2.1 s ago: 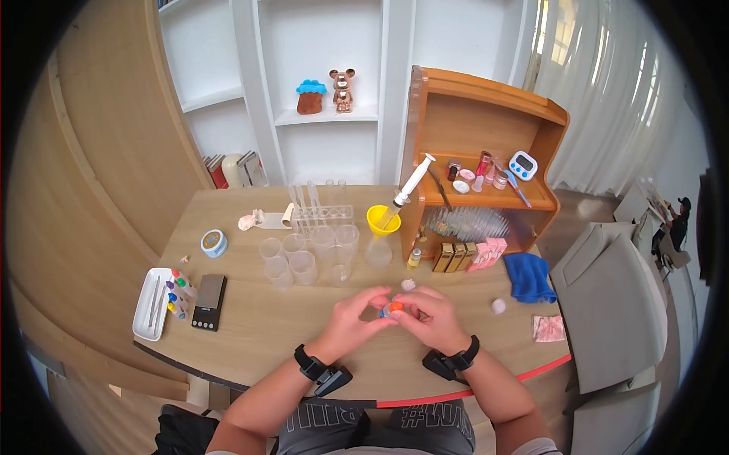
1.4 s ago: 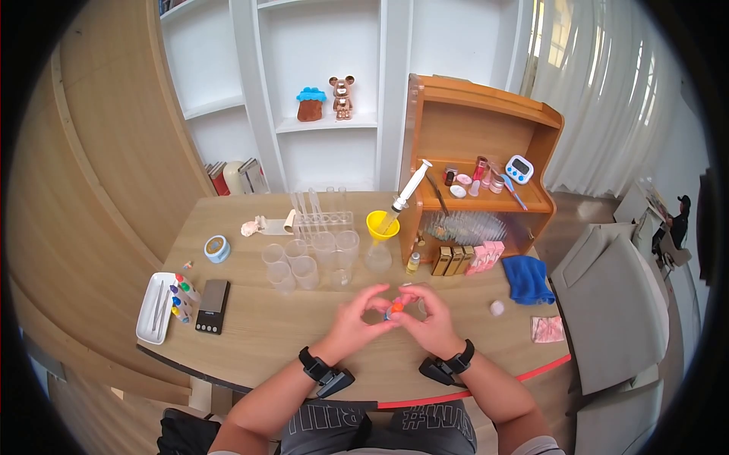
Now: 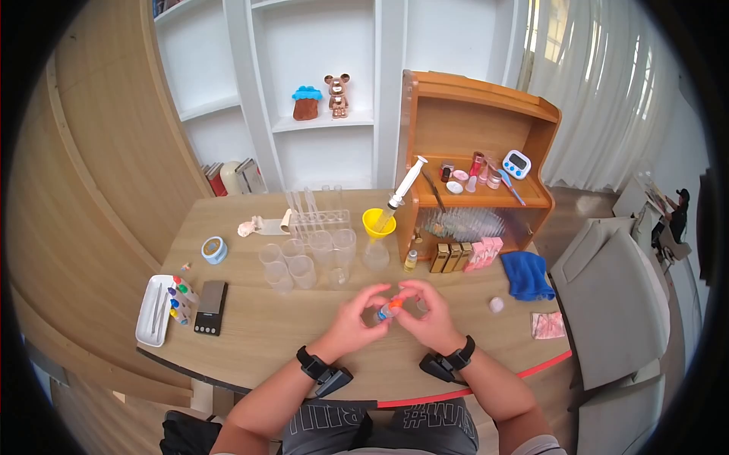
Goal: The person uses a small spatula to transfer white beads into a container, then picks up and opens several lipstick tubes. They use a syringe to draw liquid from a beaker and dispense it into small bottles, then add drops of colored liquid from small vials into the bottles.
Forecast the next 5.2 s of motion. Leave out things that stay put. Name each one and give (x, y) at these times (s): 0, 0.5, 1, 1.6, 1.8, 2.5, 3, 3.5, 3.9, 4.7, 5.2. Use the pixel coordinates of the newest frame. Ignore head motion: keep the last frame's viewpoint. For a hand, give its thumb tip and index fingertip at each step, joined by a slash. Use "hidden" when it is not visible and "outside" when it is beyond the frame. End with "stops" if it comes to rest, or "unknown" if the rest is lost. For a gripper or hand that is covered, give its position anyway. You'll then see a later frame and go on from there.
small dropper bottle with blue label: (385, 312) (380, 311) (370, 300) stops
orange bottle cap: (395, 304) (412, 289) (431, 293) (420, 300) stops
pink bottle cap: hidden (396, 300) (396, 300) (396, 300) (395, 300) (394, 309) (395, 309) (397, 305) (397, 305) (424, 294) (432, 299)
left hand: (386, 323)/(387, 284) (382, 320)/(389, 292) (374, 307)/(372, 293) (389, 322)/(391, 316) (392, 327)/(393, 321) (395, 323)/(388, 314) stops
right hand: (396, 311)/(401, 282) (410, 296)/(414, 273) (428, 298)/(428, 294) (416, 292)/(416, 283) (398, 308)/(398, 296) (393, 316)/(394, 306) (396, 315)/(390, 294) (401, 303)/(398, 288) (397, 310)/(396, 299) (424, 298)/(426, 294) (427, 308)/(431, 302)

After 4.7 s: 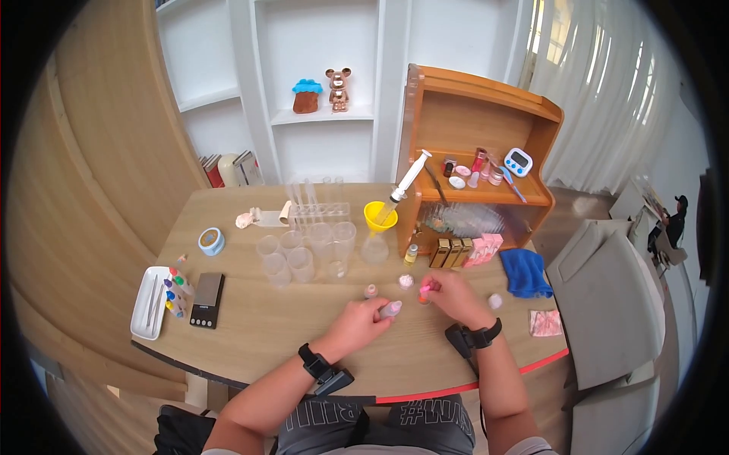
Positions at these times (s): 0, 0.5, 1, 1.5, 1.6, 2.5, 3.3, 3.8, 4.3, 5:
left hand: (390, 319)/(390, 306) (392, 319)/(390, 308) (392, 320)/(389, 310) (392, 320)/(391, 307) (392, 321)/(391, 306) (390, 322)/(386, 313) (394, 322)/(375, 328) (388, 306)/(374, 324) (349, 283)/(348, 305) (346, 275)/(346, 299)
right hand: (425, 293)/(426, 289) (427, 302)/(431, 297) (427, 297)/(432, 293) (426, 296)/(430, 293) (426, 296)/(430, 292) (428, 284)/(431, 283) (428, 270)/(433, 270) (424, 265)/(430, 251) (416, 163)/(427, 148) (414, 157)/(404, 175)

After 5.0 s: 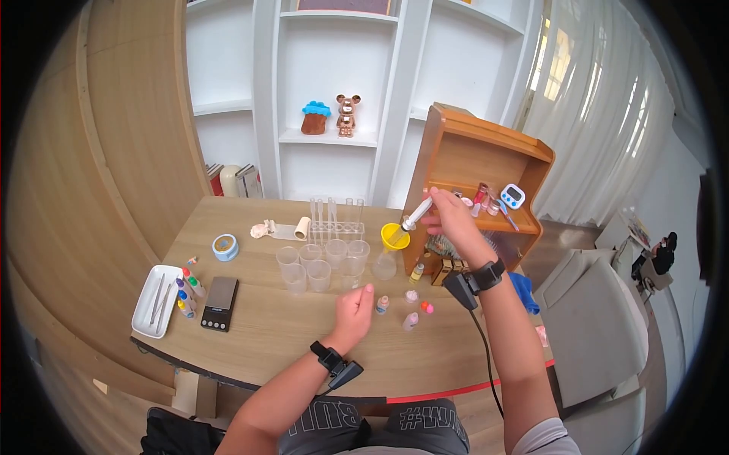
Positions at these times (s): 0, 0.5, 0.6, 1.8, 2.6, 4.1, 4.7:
small dropper bottle with blue label: (382, 305) (382, 305) (382, 305) (382, 305) (380, 305) (376, 286) (377, 285)
large plastic syringe with tube: (412, 220) (413, 227) (414, 227) (413, 227) (448, 212) (477, 212) (456, 219)
left hand: (368, 285)/(365, 307) (371, 286)/(365, 306) (372, 287)/(366, 306) (376, 289)/(369, 301) (387, 311)/(379, 299) (382, 293)/(376, 276) (382, 293)/(377, 276)
right hand: (434, 188)/(422, 202) (440, 199)/(419, 206) (440, 202)/(421, 207) (401, 237)/(424, 201) (440, 217)/(491, 187) (472, 214)/(535, 180) (448, 227)/(503, 181)

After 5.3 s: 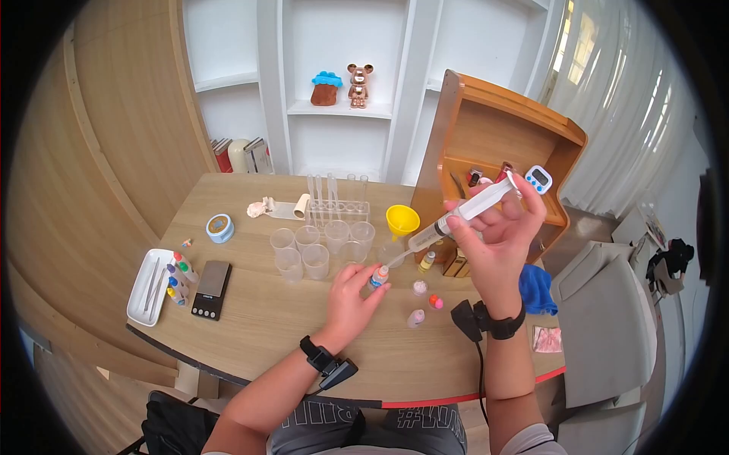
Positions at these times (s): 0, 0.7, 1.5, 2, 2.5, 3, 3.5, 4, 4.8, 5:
large plastic syringe with tube: (458, 215) (448, 222) (443, 227) stops
right hand: (453, 221)/(508, 174) (450, 224)/(485, 192) (448, 226)/(478, 200) (449, 226)/(478, 201) (447, 226)/(474, 204) (446, 225)/(473, 203) (450, 221)/(480, 200) (441, 222)/(451, 203) stops

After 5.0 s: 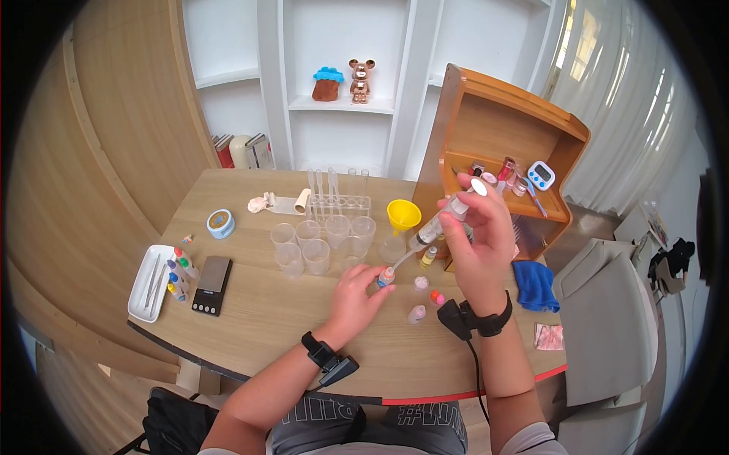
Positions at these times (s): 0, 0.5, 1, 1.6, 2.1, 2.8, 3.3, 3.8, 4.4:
large plastic syringe with tube: (443, 218) (446, 216) (438, 220) (434, 223) (429, 226) (427, 229) (439, 221) (462, 210) (478, 191)
right hand: (442, 217)/(455, 195) (442, 218)/(464, 186) (436, 220)/(463, 172) (435, 219)/(457, 179) (434, 219)/(447, 189) (435, 219)/(444, 192) (448, 211)/(460, 187) (476, 200)/(493, 175) (490, 192)/(512, 176)

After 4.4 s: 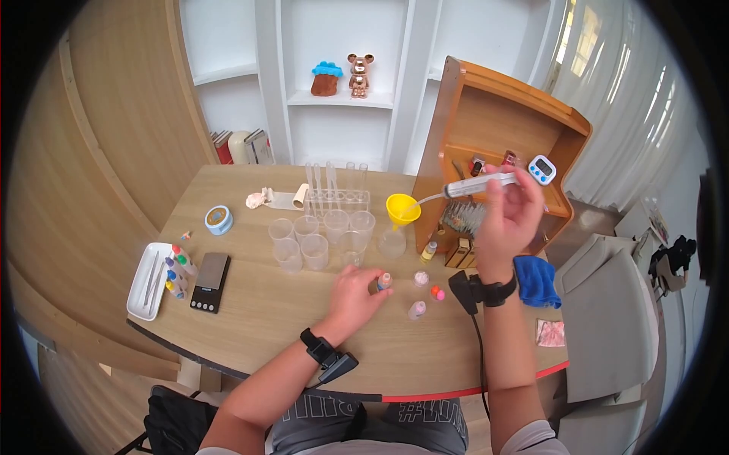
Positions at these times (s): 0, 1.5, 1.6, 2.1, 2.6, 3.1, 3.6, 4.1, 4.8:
large plastic syringe with tube: (478, 184) (418, 181) stops
left hand: (387, 292)/(383, 277) (411, 328)/(410, 319) (411, 328)/(410, 319) (408, 324)/(401, 318) stops
right hand: (491, 185)/(513, 170) (414, 181)/(420, 160) (413, 181)/(419, 157) (414, 181)/(423, 145) (408, 185)/(427, 134) (407, 184)/(415, 147) (409, 188)/(429, 146) stops

